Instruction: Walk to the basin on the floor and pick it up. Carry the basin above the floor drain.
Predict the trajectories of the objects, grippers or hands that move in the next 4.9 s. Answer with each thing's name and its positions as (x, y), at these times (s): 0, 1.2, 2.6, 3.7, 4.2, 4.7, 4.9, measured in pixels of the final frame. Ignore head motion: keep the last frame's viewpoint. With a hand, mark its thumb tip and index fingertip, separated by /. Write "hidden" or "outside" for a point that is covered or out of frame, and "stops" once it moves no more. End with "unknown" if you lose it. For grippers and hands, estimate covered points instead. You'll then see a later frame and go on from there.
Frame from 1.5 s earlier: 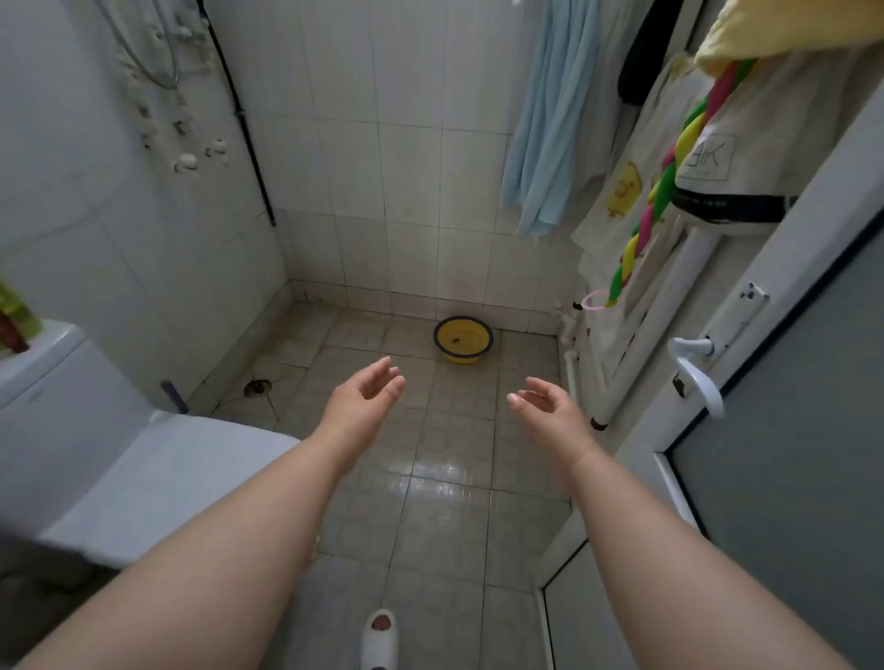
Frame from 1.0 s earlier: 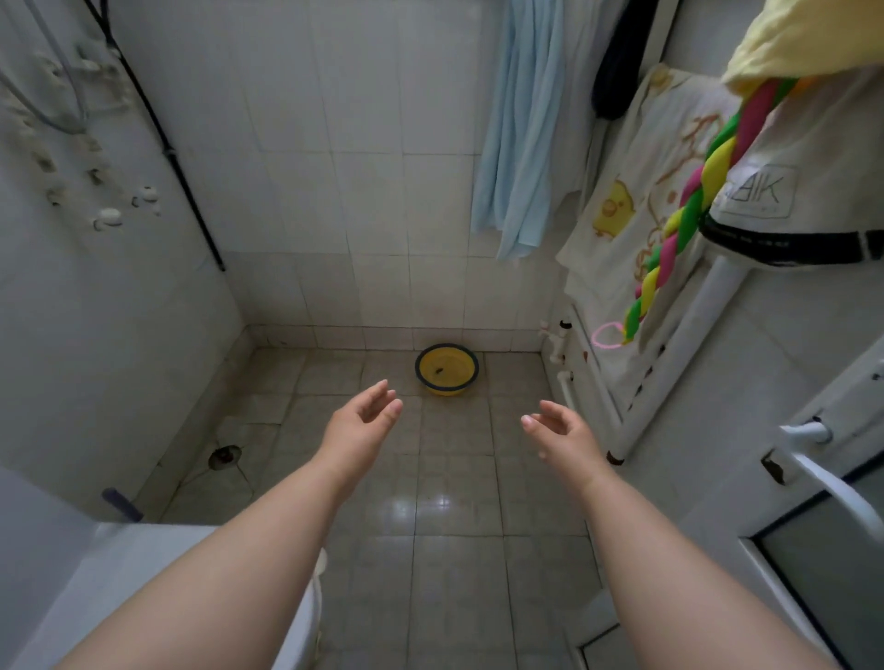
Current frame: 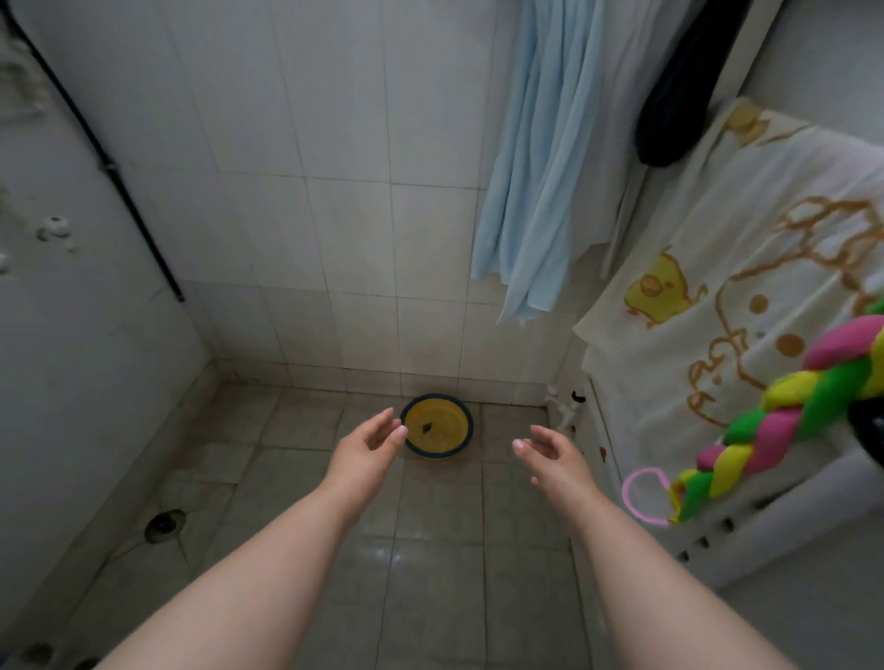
yellow basin with blue rim: (437, 426) (437, 426) (437, 426) (433, 429) (425, 404) (396, 341) (375, 319)
left hand: (406, 429)/(393, 407) (389, 312)/(382, 310) (403, 353)/(398, 354) (403, 425)/(401, 425) (393, 401)/(388, 402) (353, 342)/(351, 344) (330, 325)/(328, 328)
right hand: (513, 443)/(526, 428) (457, 325)/(470, 328) (451, 359)/(458, 363) (463, 429)/(463, 429) (458, 401)/(455, 398) (432, 324)/(428, 328) (411, 302)/(408, 301)

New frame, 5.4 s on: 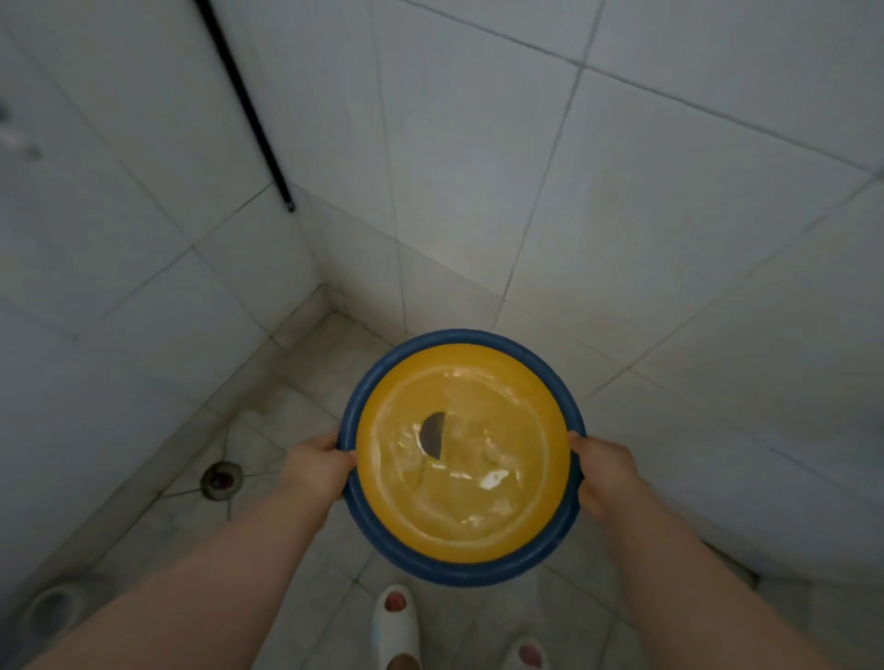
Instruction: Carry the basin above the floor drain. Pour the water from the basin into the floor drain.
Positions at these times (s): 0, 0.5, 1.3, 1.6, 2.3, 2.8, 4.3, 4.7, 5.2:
yellow basin with blue rim: (461, 456) (371, 441) (271, 416) (215, 428) (182, 435) (229, 472) (259, 472) (258, 475) (262, 478)
left hand: (358, 458)/(357, 437) (273, 485)/(266, 471) (188, 491)/(180, 488) (134, 508)/(129, 505) (119, 526)/(114, 531) (185, 542)/(177, 544) (211, 515)/(210, 521) (208, 519)/(210, 523) (213, 524)/(215, 528)
right hand: (559, 434)/(551, 441) (453, 381)/(446, 395) (328, 346)/(334, 358) (280, 354)/(271, 364) (218, 361)/(220, 371) (256, 402)/(262, 416) (269, 418)/(275, 423) (267, 420)/(274, 428) (266, 423)/(280, 428)

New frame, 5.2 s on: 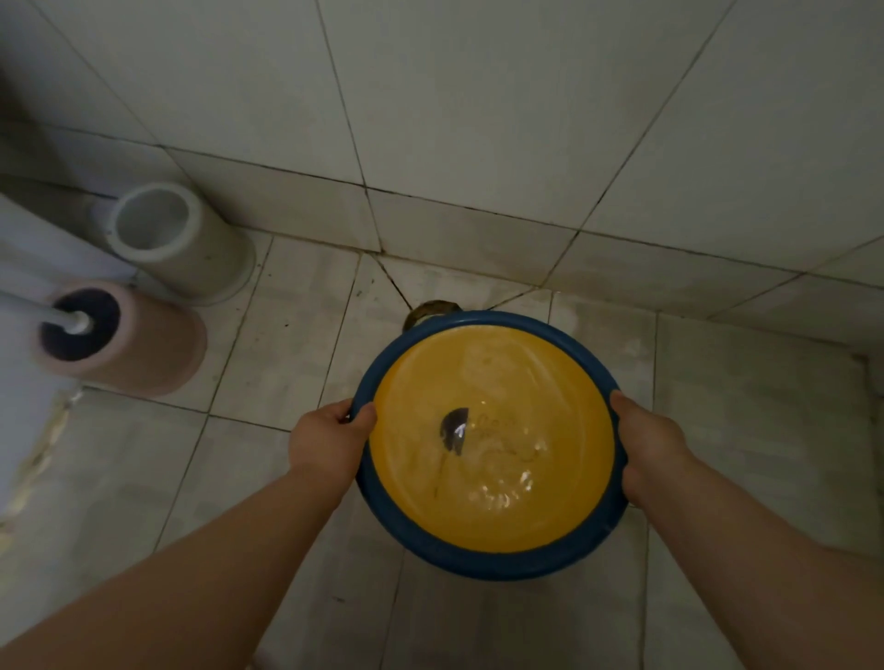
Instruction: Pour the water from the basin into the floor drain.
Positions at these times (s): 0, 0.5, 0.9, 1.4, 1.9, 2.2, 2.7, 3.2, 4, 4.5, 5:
left hand: (368, 399)/(363, 398) (359, 403)/(353, 401) (356, 406)/(350, 401) (356, 405)/(347, 400) (358, 407)/(356, 408) (357, 405)/(351, 402) (355, 402)/(352, 401) (356, 400)/(351, 399) (356, 398)/(344, 396) (355, 398)/(349, 396) (353, 397)/(351, 396)
right hand: (606, 384)/(596, 408) (595, 381)/(585, 404) (595, 379)/(585, 403) (598, 379)/(589, 406) (595, 377)/(587, 403) (595, 377)/(585, 404) (597, 378)/(589, 393) (598, 378)/(594, 387) stops

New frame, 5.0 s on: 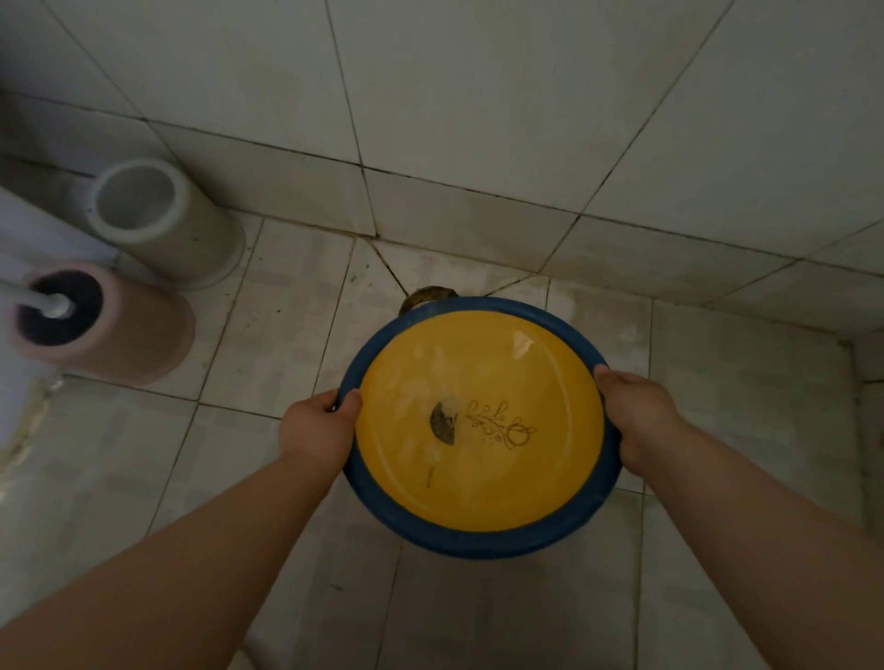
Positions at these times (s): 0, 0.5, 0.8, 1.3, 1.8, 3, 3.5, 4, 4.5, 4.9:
yellow basin with blue rim: (479, 427) (480, 425) (480, 423) (481, 423) (494, 424) (511, 424) stops
left hand: (351, 383)/(348, 382) (352, 384)/(349, 385) (350, 386)/(347, 387) (353, 383)/(343, 380) (366, 385)/(358, 384) (382, 385)/(374, 382) stops
right hand: (596, 361)/(588, 371) (597, 359)/(589, 370) (596, 359)/(587, 369) (598, 358)/(584, 383) (614, 359)/(602, 382) (626, 355)/(619, 367) (625, 350)/(615, 368) (623, 350)/(619, 367) (621, 349)/(615, 360) (621, 348)/(614, 357)

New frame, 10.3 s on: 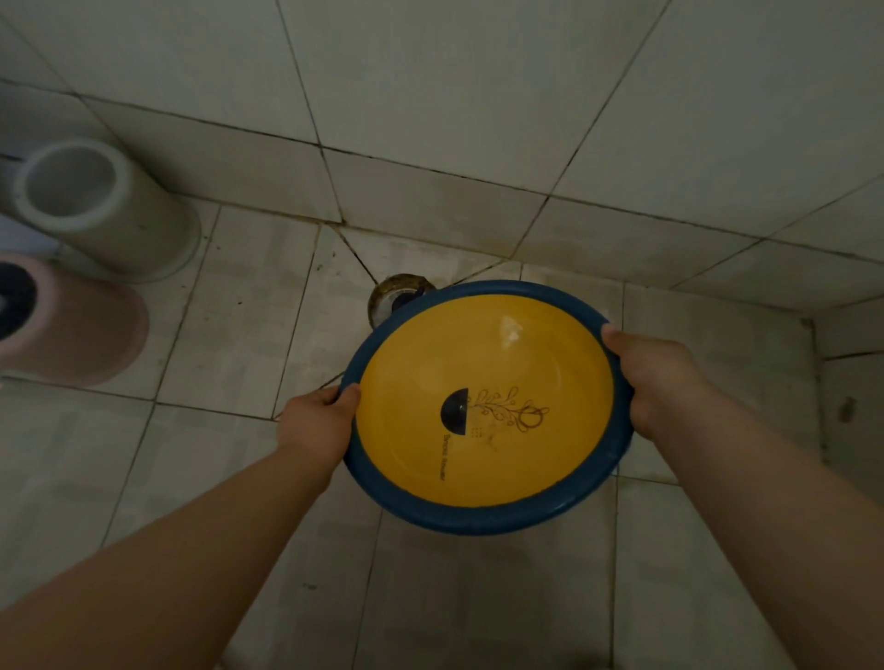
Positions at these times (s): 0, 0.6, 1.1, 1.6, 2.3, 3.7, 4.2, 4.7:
yellow basin with blue rim: (486, 406) (490, 407) (493, 408) (497, 409) (508, 411) (520, 414) stops
left hand: (353, 378)/(347, 381) (354, 382)/(349, 383) (359, 381)/(355, 385) (365, 382)/(362, 387) (373, 386)/(381, 399) (384, 391)/(383, 399) (384, 392)/(397, 409) (388, 393)/(387, 403)
right hand: (594, 323)/(591, 340) (600, 322)/(593, 336) (605, 322)/(597, 338) (611, 323)/(602, 339) (621, 321)/(613, 338) (630, 323)/(623, 338) (627, 321)/(620, 337) (630, 317)/(623, 331)

